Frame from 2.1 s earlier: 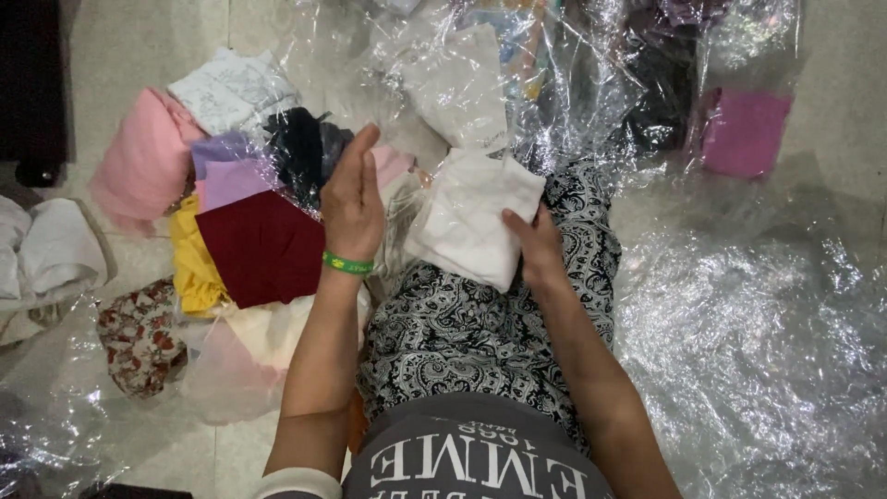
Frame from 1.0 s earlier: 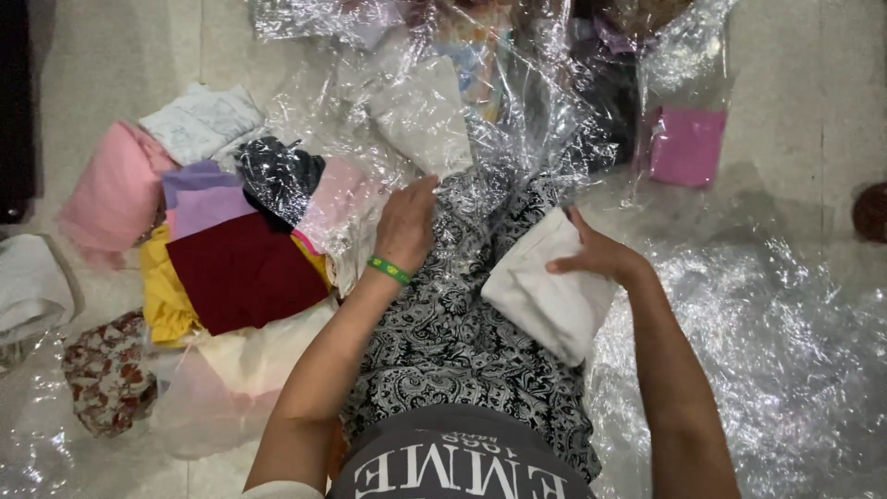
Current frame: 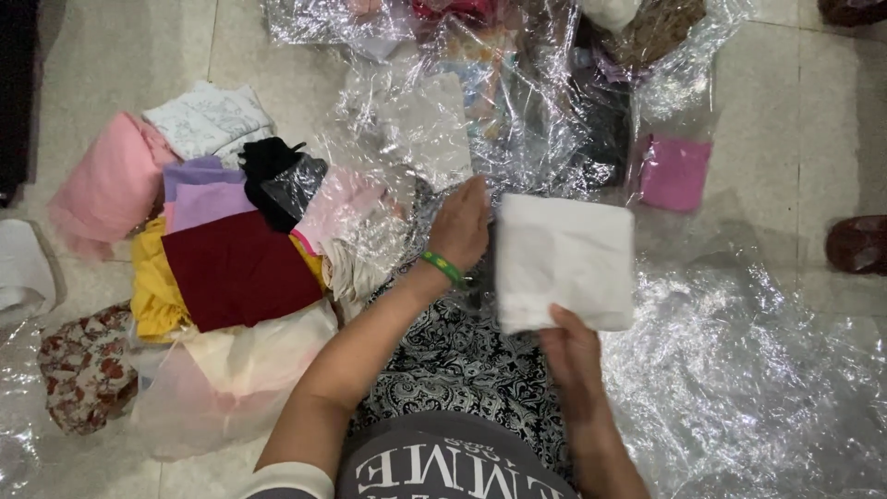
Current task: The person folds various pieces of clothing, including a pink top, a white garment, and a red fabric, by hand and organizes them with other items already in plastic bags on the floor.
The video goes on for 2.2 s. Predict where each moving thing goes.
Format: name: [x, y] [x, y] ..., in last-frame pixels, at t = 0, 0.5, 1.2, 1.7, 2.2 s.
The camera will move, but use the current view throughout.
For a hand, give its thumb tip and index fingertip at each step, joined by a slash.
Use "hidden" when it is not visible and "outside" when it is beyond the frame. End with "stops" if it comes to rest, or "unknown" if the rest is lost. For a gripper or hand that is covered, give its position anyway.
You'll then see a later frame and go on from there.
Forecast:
folded white garment: [565, 263] [550, 232] [490, 225] [473, 219] [501, 176]
clear plastic bag: [430, 152] [459, 172] [454, 178] [448, 177] [496, 178]
left hand: [485, 208]/[485, 180] [531, 272]/[543, 235] [512, 269]/[522, 228] [511, 257]/[521, 228] [562, 341]/[577, 311]
right hand: [549, 317]/[554, 292] [535, 258]/[514, 241] [545, 238]/[527, 240] [510, 222]/[492, 226] [500, 198]/[491, 210]

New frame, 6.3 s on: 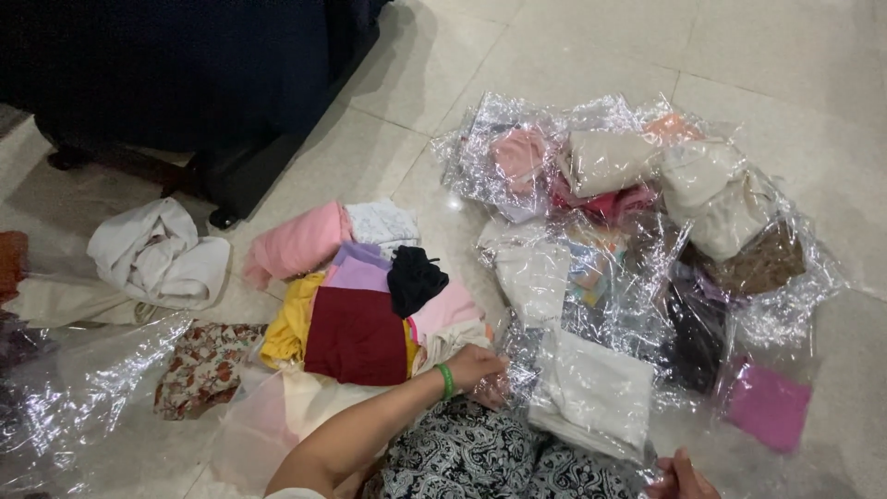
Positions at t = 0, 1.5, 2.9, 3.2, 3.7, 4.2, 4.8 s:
folded white garment: [593, 392] [570, 409] [564, 402] [570, 403] [570, 410] [557, 374] [611, 141]
clear plastic bag: [585, 388] [562, 407] [559, 398] [562, 401] [557, 412] [542, 377] [612, 157]
left hand: [509, 362]/[505, 381] [578, 397]/[574, 383] [571, 379]/[564, 342] [567, 365]/[568, 327] [557, 379]/[551, 350] [556, 339]/[542, 313] [663, 214]/[688, 191]
right hand: [680, 447]/[655, 467] [571, 402]/[567, 381] [586, 389]/[606, 373] [601, 385]/[636, 384] [607, 386]/[630, 377] [628, 384]/[644, 363] [611, 391]/[611, 368]

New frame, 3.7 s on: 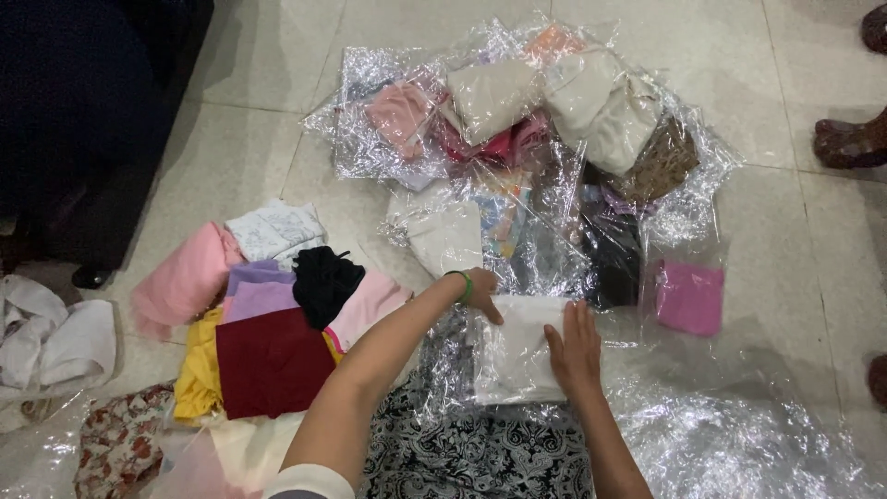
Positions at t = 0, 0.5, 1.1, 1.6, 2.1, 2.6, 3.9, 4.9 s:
folded white garment: [524, 349] [498, 323] [490, 59] hidden hidden hidden [480, 88] hidden
clear plastic bag: [513, 355] [484, 332] [496, 76] hidden hidden hidden [481, 97] hidden
cream dotted garment: [389, 344] [389, 344] [389, 344] [389, 344] [389, 344] [388, 323] [507, 382] [529, 367]
off-white folded cloth with orange patch: hidden hidden hidden hidden [416, 306] [399, 286] [450, 341] [462, 378]
left hand: [503, 326]/[494, 297] [478, 297]/[464, 269] [556, 128]/[577, 95] [410, 350]/[405, 345] [371, 333]/[361, 323] [375, 329]/[364, 323] [424, 353]/[414, 358] [516, 398]/[497, 336]
right hand: [547, 321]/[570, 302] [563, 315]/[577, 287] [549, 327]/[547, 303] [491, 359]/[471, 383] [439, 397]/[424, 398] [410, 345]/[424, 321] [585, 388]/[576, 392] [598, 382]/[587, 370]

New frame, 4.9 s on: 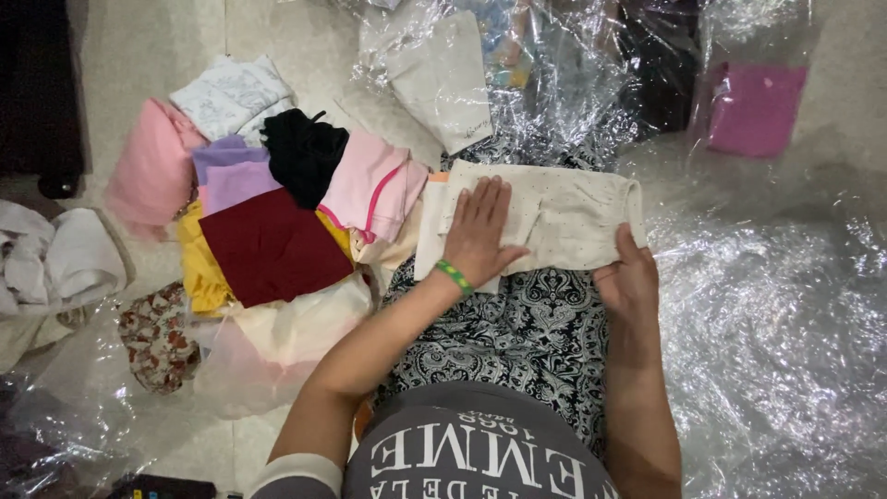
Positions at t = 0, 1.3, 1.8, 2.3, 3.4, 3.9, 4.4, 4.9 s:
cream dotted garment: [546, 218] [504, 155] [538, 149] [540, 152] [547, 144] [553, 166] [552, 171] [699, 232]
clear plastic bag: hidden hidden [719, 243] [744, 250] [543, 71] [556, 81] [506, 88] [472, 121]
left hand: [532, 251]/[509, 188] [428, 136]/[429, 131] [599, 210]/[583, 155] [573, 215]/[574, 178] [487, 161]/[448, 105] [517, 166]/[505, 138] [503, 143]/[495, 146] [513, 196]/[511, 208]
right hand: [623, 225]/[612, 213] [579, 118]/[584, 106] [649, 218]/[682, 205] [734, 263]/[742, 257] [529, 219]/[550, 168] [529, 226]/[556, 175] [549, 205]/[548, 152] [694, 277]/[726, 237]

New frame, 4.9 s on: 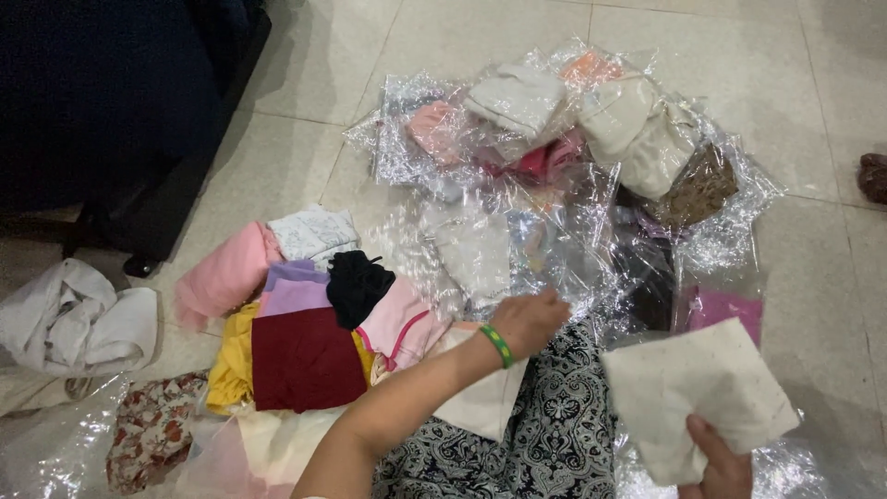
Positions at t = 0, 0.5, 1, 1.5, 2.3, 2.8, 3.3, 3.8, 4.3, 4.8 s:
cream dotted garment: [697, 398] [617, 374] [618, 394] [657, 424] [584, 416] [577, 415] [575, 313] [560, 304] [546, 287] [553, 272]
clear plastic bag: [520, 263] [499, 279] [507, 294] [518, 293] [525, 297] [529, 285] [538, 274] [543, 287] [539, 309] [556, 336]
left hand: [544, 324]/[543, 332] [553, 412]/[554, 384] [527, 388]/[526, 345] [522, 373]/[527, 365] [554, 361]/[557, 353] [566, 389]/[571, 385] [593, 368]/[590, 370] [599, 432]/[623, 422] [582, 455]/[582, 438] [556, 294]/[564, 279]
right hand: [694, 418]/[718, 391] [636, 385]/[622, 379] [638, 407]/[621, 393] [683, 438]/[661, 414] [597, 476]/[577, 411] [579, 417]/[567, 402] [573, 330]/[572, 325] [564, 306]/[566, 318] [516, 327]/[518, 335] [682, 447]/[691, 448]

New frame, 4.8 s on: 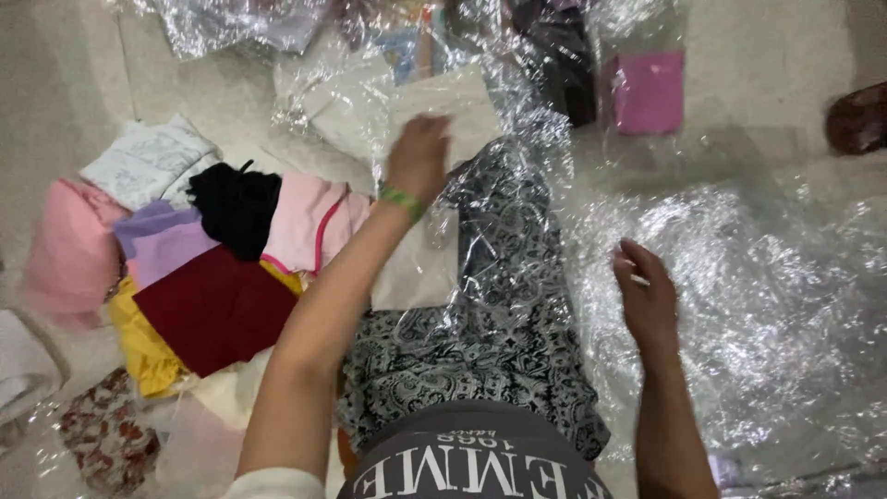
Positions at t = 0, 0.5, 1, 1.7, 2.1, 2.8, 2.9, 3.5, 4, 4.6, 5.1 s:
cream dotted garment: [446, 118] [446, 118] [446, 118] [446, 118] [447, 154] [458, 70] [407, 79] [407, 189] [417, 129] [423, 188] [412, 211]
clear plastic bag: [464, 194] [483, 165] [453, 178] [469, 188] [491, 201] [470, 43] [478, 89] [468, 190] [476, 223] [473, 231] [445, 232]
left hand: [448, 147]/[452, 125] [543, 86]/[551, 75] [342, 149]/[342, 138] [367, 245]/[402, 227] [395, 251]/[401, 217] [290, 102]/[306, 41] [327, 185]/[343, 160] [337, 235]/[337, 231] [325, 201]/[336, 205] [365, 242]/[373, 244] [348, 248]/[350, 260]
right hand: [607, 262]/[616, 256] [569, 250]/[561, 268] [569, 224]/[574, 196] [566, 209]/[558, 200] [550, 167]/[544, 148] [681, 61]/[669, 77] [645, 147]/[635, 155] [582, 230]/[569, 238] [608, 208]/[587, 228] [572, 202]/[565, 226] [545, 226]/[555, 256]

